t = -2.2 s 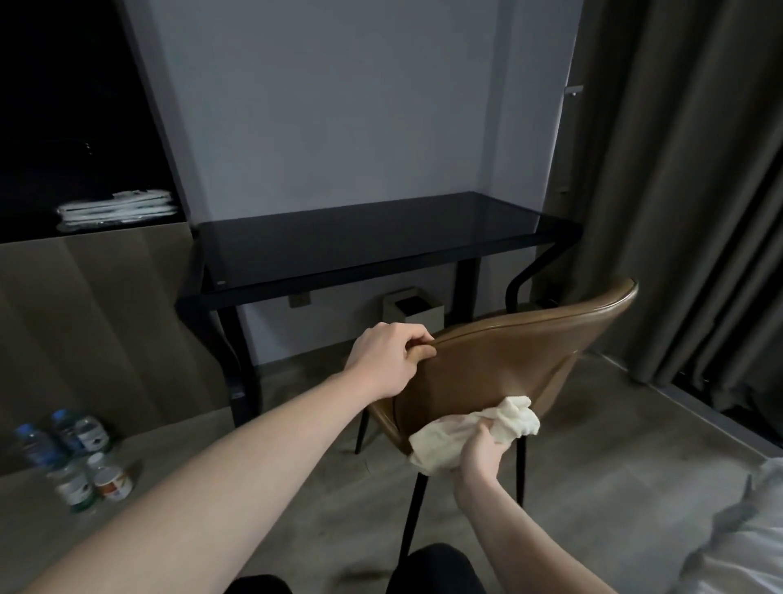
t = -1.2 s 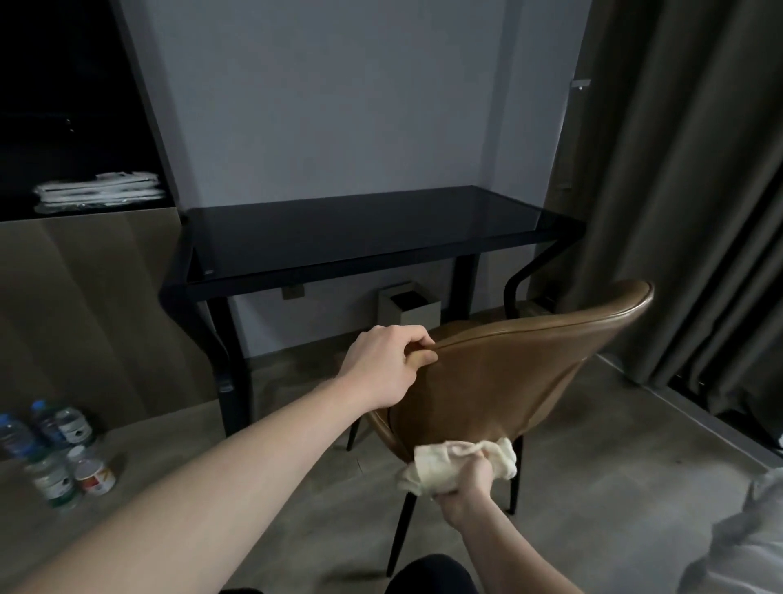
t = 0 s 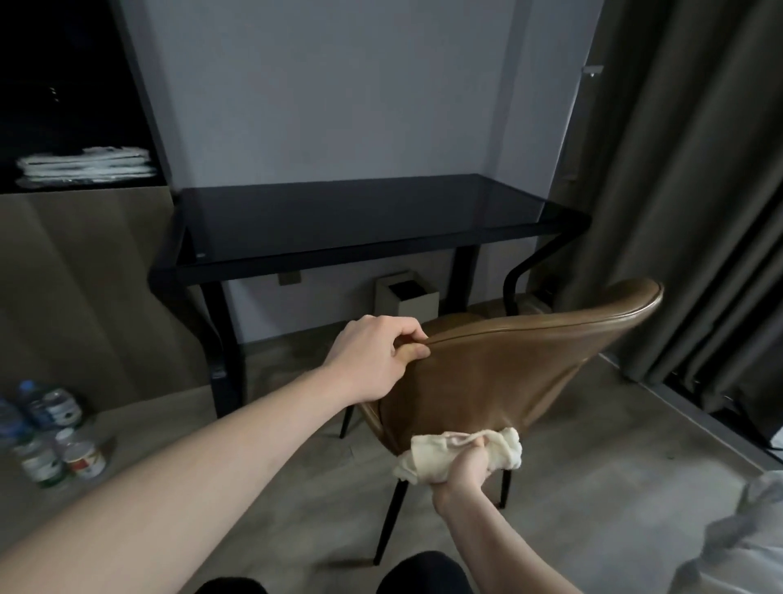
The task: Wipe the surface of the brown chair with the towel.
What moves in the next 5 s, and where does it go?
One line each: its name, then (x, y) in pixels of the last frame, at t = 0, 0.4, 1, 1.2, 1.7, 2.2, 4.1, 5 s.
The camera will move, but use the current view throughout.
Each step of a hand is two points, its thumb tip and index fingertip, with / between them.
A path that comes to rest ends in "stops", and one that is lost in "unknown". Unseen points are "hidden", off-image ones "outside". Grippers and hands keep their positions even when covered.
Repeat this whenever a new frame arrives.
cream towel with red lettering: (458, 453) (481, 432) (505, 372) (462, 413) (490, 435) (613, 308) (529, 415) (539, 401)
left hand: (428, 343)/(425, 345) (424, 345)/(425, 345) (420, 357)/(417, 346) (542, 311)/(513, 345) (555, 306)/(467, 328) (545, 298)/(504, 353) (533, 304)/(466, 324) (532, 302)/(467, 324)
right hand: (475, 428)/(458, 434) (504, 406)/(483, 413) (531, 353)/(519, 364) (483, 382)/(471, 391) (518, 402)/(493, 410) (612, 294)/(617, 261) (553, 384)/(537, 387) (574, 376)/(557, 386)

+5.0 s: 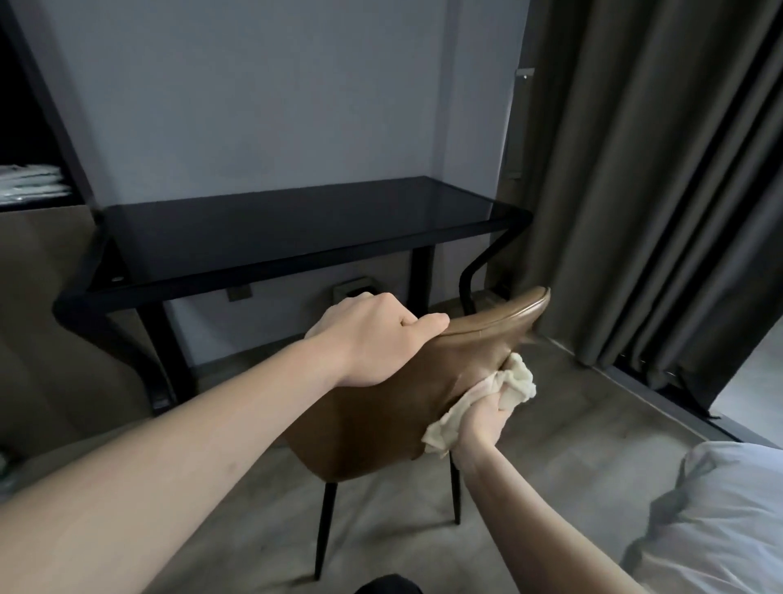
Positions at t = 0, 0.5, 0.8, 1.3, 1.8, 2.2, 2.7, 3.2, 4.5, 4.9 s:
cream towel with red lettering: (478, 402) (475, 402) (498, 367) (464, 441) (514, 368) (554, 302) (471, 432) (549, 291) (458, 302) (376, 353)
left hand: (444, 308)/(380, 336) (444, 309)/(381, 338) (447, 309)/(384, 346) (442, 310)/(381, 337) (446, 307)/(381, 346) (445, 306)/(384, 350) (443, 306)/(381, 341) (445, 305)/(382, 343) (305, 312)/(349, 334) (248, 347)/(294, 354)
right hand: (508, 375)/(496, 384) (497, 364)/(462, 375) (525, 326)/(500, 342) (479, 411)/(457, 421) (528, 328)/(500, 338) (556, 270)/(549, 277) (484, 400)/(466, 407) (547, 254)/(528, 279) (429, 322)/(447, 285) (352, 409)/(344, 332)

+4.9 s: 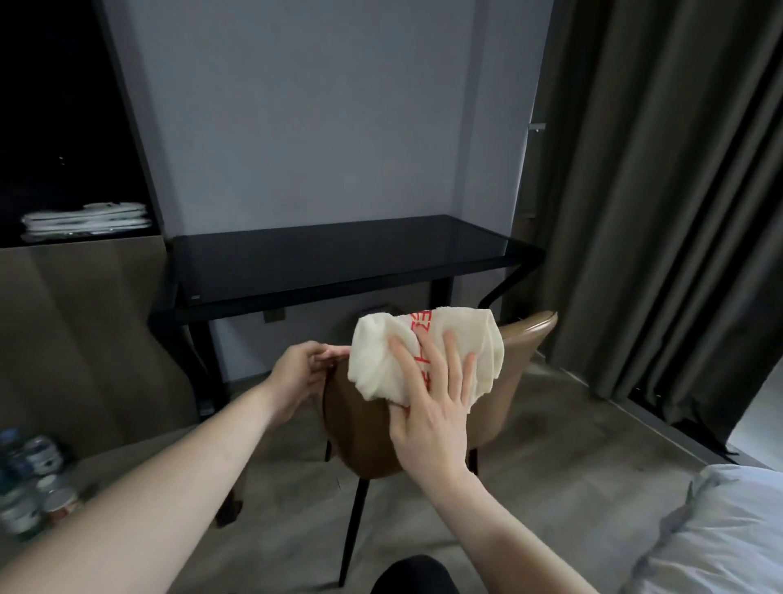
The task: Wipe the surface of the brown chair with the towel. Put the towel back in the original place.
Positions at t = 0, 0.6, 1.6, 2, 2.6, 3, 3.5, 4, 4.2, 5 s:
cream towel with red lettering: (425, 353) (400, 465) (509, 387) (493, 426) (529, 371) (484, 445) (553, 343) (536, 311) (507, 307) (468, 273)
left hand: (323, 348)/(357, 355) (428, 317)/(389, 347) (421, 321)/(384, 354) (422, 320)/(385, 349) (421, 322)/(385, 351) (422, 321)/(385, 349) (424, 319)/(388, 356) (429, 318)/(387, 351) (425, 318)/(398, 363) (372, 296)/(368, 308)
right hand: (405, 395)/(402, 336) (394, 453)/(416, 450) (515, 366)/(514, 361) (508, 389)/(489, 394) (533, 346)/(528, 351) (499, 412)/(484, 425) (563, 311)/(552, 314) (523, 297)/(522, 286) (504, 300)/(505, 305) (432, 285)/(445, 267)

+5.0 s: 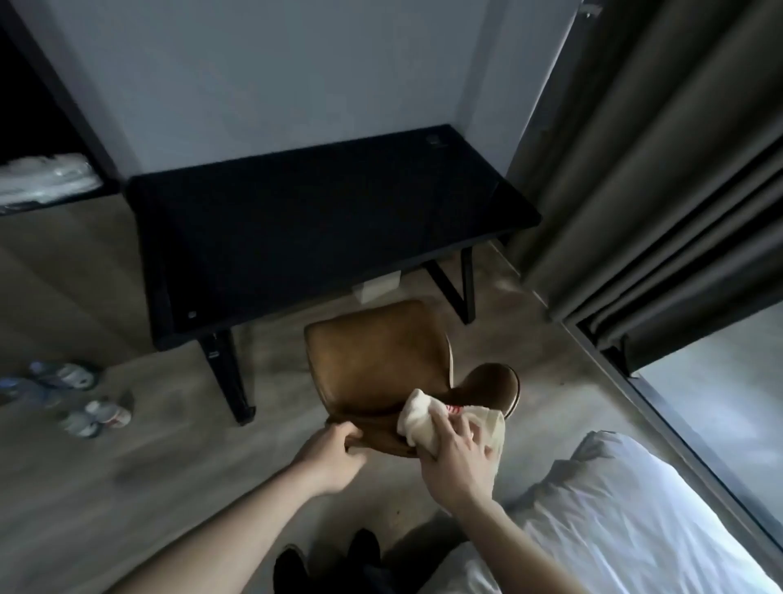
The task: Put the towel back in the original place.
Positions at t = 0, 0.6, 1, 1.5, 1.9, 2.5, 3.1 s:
cream towel with red lettering: (449, 425) (342, 374) (106, 335) outside outside outside outside
left hand: (369, 446)/(365, 437) (331, 354)/(312, 355) (79, 314)/(58, 294) outside outside outside outside
right hand: (419, 442)/(432, 400) (343, 396)/(346, 349) (75, 366)/(152, 294) outside outside outside outside

